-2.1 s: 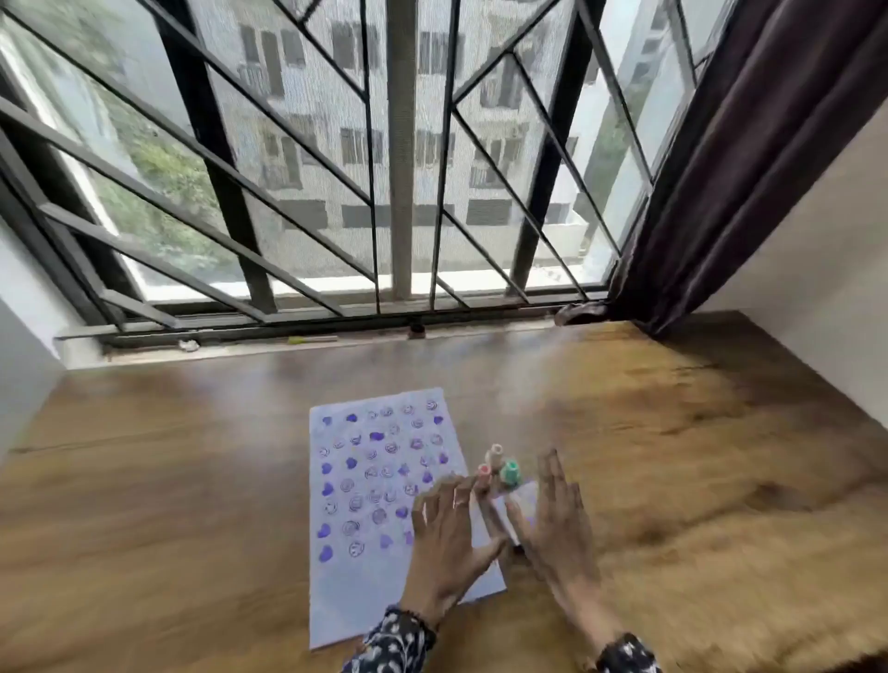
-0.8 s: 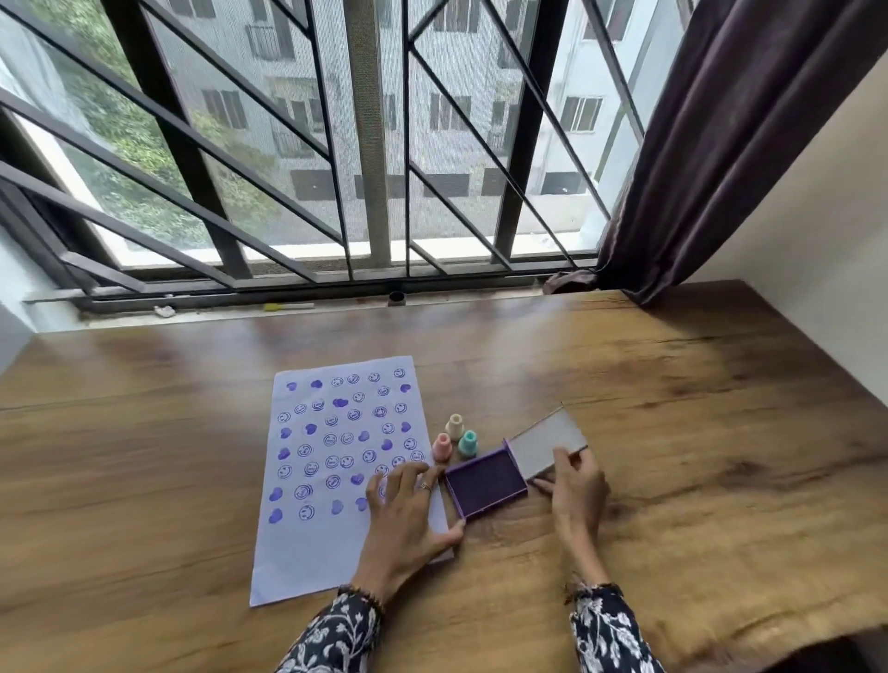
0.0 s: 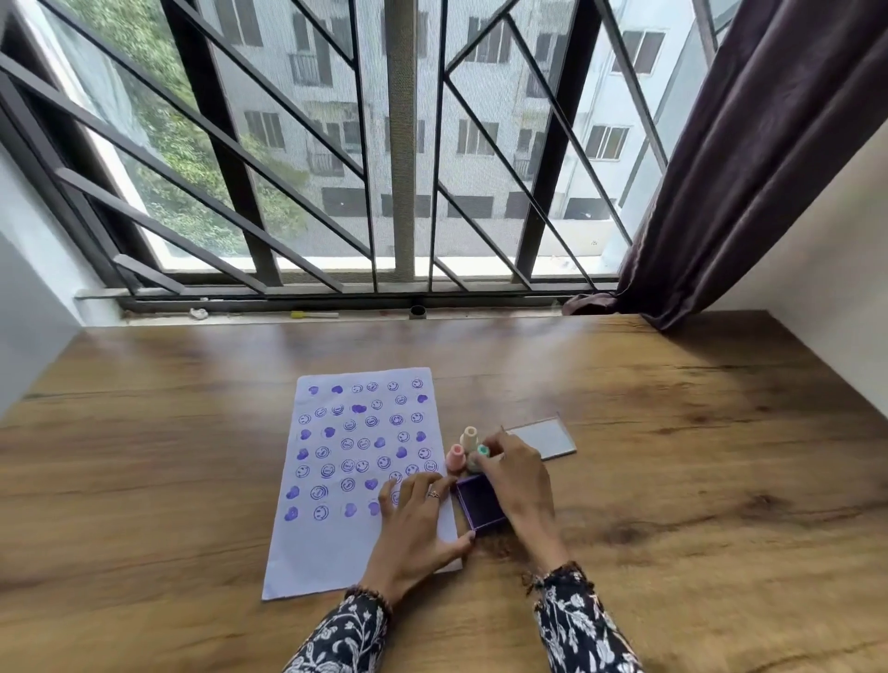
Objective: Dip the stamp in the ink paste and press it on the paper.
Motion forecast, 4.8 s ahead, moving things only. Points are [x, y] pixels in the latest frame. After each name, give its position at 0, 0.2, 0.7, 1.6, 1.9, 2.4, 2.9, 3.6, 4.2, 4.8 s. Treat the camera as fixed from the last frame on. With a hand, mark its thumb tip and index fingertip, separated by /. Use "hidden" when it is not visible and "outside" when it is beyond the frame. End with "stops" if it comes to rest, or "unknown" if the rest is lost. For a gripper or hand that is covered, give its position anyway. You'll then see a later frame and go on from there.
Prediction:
teal stamp: [480, 454] [485, 455] [499, 476] [506, 502] [521, 450] [495, 488] [494, 489] [431, 490] [437, 485] [446, 476]
yellow-green stamp cap: hidden hidden [481, 482] [445, 516] stops
left hand: [478, 529]/[457, 468] [464, 490]/[444, 451] [492, 496]/[485, 466] [486, 521]/[459, 464] [485, 525]/[460, 472] [483, 527]/[457, 473] [482, 523]/[458, 468] [373, 547]/[380, 498] [377, 545]/[379, 498] [377, 540]/[383, 492]
right hand: [477, 450]/[482, 447] [496, 450]/[490, 447] [511, 467]/[491, 476] [503, 498]/[510, 486] [514, 446]/[520, 435] [486, 512]/[496, 492] [488, 508]/[499, 490] [422, 494]/[438, 479] [429, 497]/[444, 481] [437, 476]/[450, 473]

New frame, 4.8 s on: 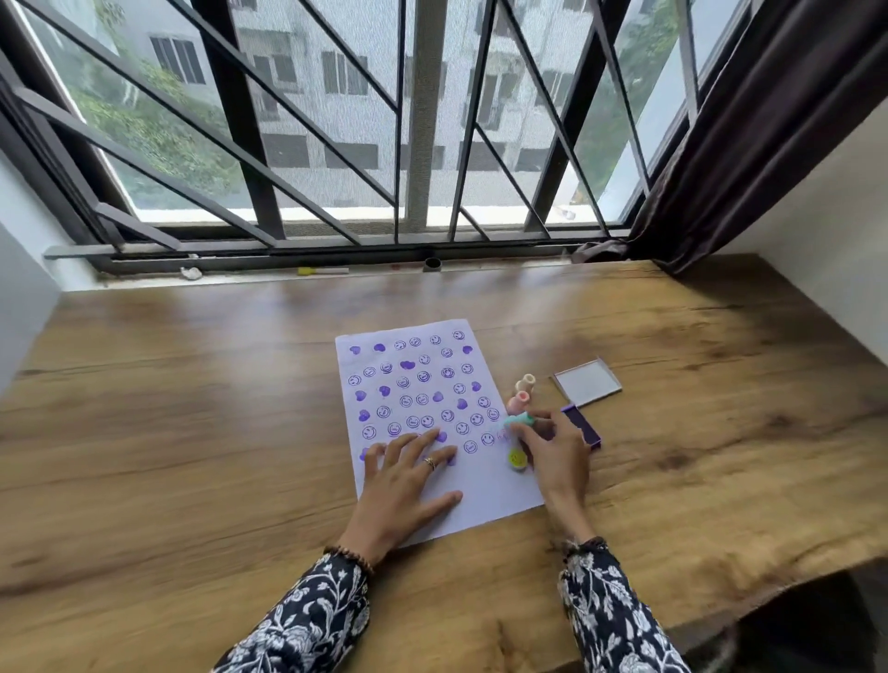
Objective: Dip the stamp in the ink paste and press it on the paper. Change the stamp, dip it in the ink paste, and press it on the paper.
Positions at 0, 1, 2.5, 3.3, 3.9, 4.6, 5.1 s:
teal stamp: [518, 422] [555, 436] [551, 383] stops
pink stamp: [518, 402] [518, 402] [542, 399] [575, 416] [581, 432] [555, 429] [559, 425]
yellow-green stamp cap: [518, 458] [530, 426] hidden hidden hidden hidden hidden
left hand: [459, 488]/[455, 443] [537, 430]/[541, 425] [545, 406]/[540, 395] [529, 447]/[530, 424] [557, 459]/[525, 410] [551, 458]/[526, 417] [468, 462]/[467, 431]
right hand: [510, 423]/[522, 419] [560, 442]/[564, 426] [540, 403]/[540, 377] [583, 405]/[570, 412] [580, 424]/[575, 420] [547, 445]/[561, 437] [549, 423]/[559, 419]

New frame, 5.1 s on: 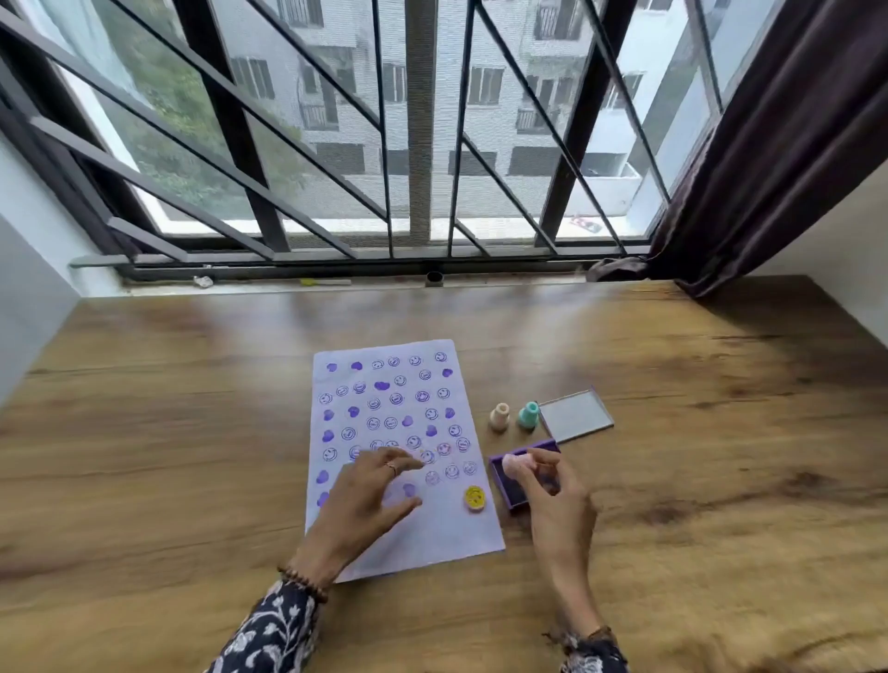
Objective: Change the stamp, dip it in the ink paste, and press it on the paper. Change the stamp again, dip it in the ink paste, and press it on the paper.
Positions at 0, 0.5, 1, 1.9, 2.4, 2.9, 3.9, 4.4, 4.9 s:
pink stamp: [518, 465] [371, 524] [336, 501] [376, 495] [504, 471] [516, 465] [513, 431] [521, 430] [521, 430]
yellow smiley stamp cap: [475, 498] [475, 498] [475, 498] [475, 498] [475, 498] [488, 453] hidden hidden hidden
left hand: [420, 494]/[424, 461] [333, 547]/[328, 473] [334, 553]/[328, 475] [336, 556]/[325, 473] [469, 476]/[474, 453] [490, 458]/[495, 458] [488, 438]/[487, 416] [498, 419]/[501, 413] [502, 445]/[504, 419]
right hand: [507, 461]/[520, 457] [351, 524]/[362, 517] [313, 510]/[319, 504] [350, 491]/[362, 487] [498, 471]/[495, 470] [513, 460]/[515, 457] [512, 429]/[517, 417] [524, 418]/[521, 410] [503, 425]/[500, 418]

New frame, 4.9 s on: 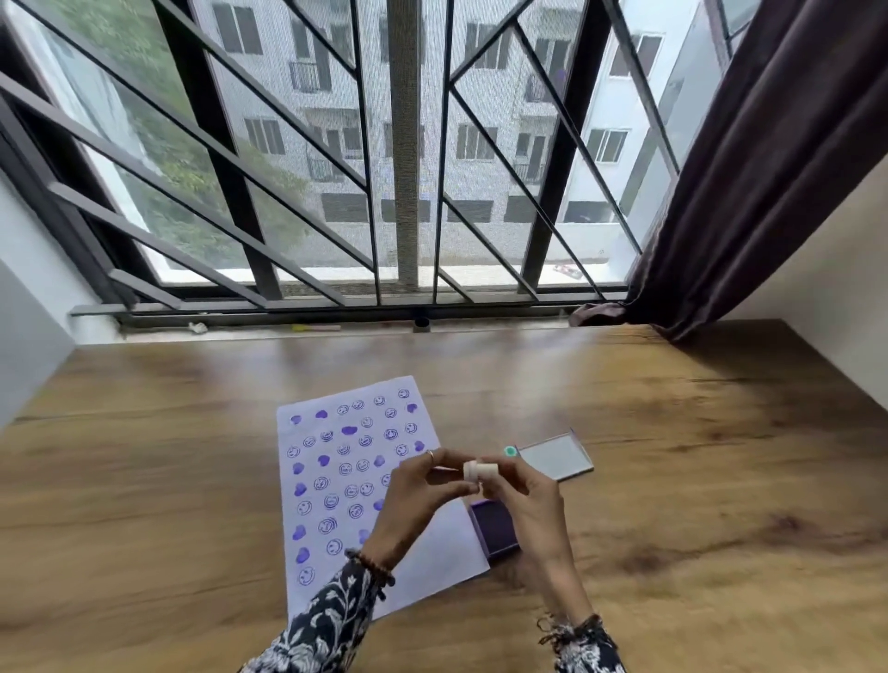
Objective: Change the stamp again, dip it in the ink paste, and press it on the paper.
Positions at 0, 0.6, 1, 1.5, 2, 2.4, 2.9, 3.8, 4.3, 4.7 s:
cream stamp: [481, 472] [518, 487] [522, 519] [507, 506] [509, 508] [367, 558] [332, 567] [443, 505] [508, 498] [501, 477]
left hand: [476, 490]/[478, 464] [475, 486]/[474, 467] [495, 541]/[478, 487] [492, 556]/[477, 495] [461, 556]/[452, 495] [322, 593]/[308, 514] [312, 597]/[305, 518] [362, 537]/[354, 493] [476, 472]/[474, 468] [472, 470]/[484, 481]
right hand: [476, 471]/[473, 463] [531, 479]/[513, 481] [526, 510]/[525, 507] [502, 500]/[508, 498] [501, 502]/[507, 498] [358, 555]/[362, 541] [307, 593]/[320, 562] [445, 498]/[441, 495] [512, 491]/[508, 493] [490, 473]/[500, 465]

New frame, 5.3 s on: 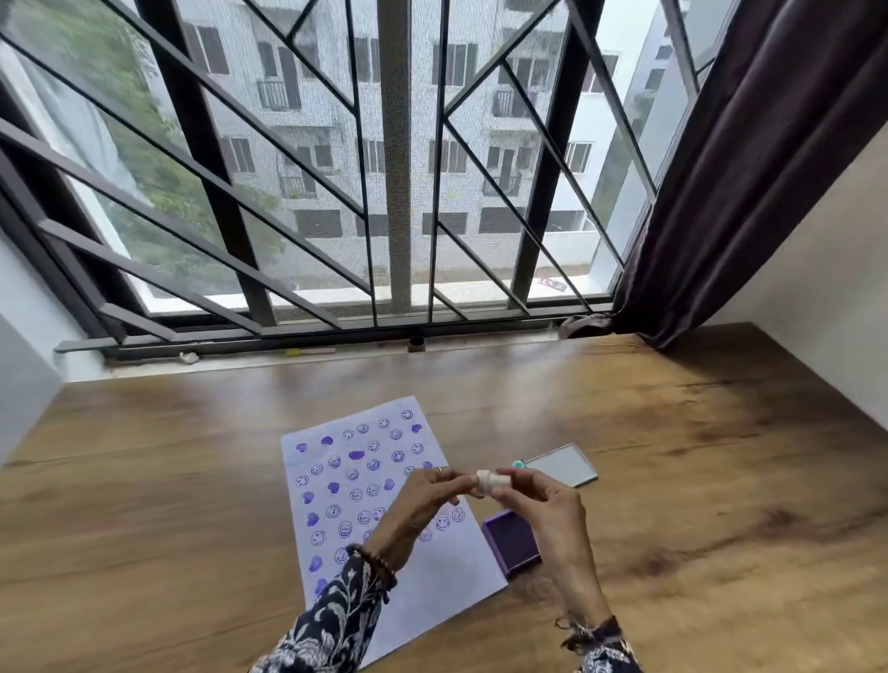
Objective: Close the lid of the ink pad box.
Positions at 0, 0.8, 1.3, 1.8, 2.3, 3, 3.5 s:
white ink pad lid: [562, 469] [562, 469] [560, 471] [598, 478] [531, 535] [525, 536] [517, 533]
left hand: [473, 476]/[482, 489] [478, 483]/[475, 470] [515, 550]/[485, 504] [520, 573]/[488, 512] [515, 576]/[491, 514] [507, 570]/[489, 515] [503, 571]/[488, 515]
right hand: [490, 490]/[491, 476] [522, 465]/[518, 457] [601, 475]/[597, 474] [616, 482]/[618, 476] [509, 570]/[518, 548] [496, 557]/[532, 510] [488, 553]/[540, 495]

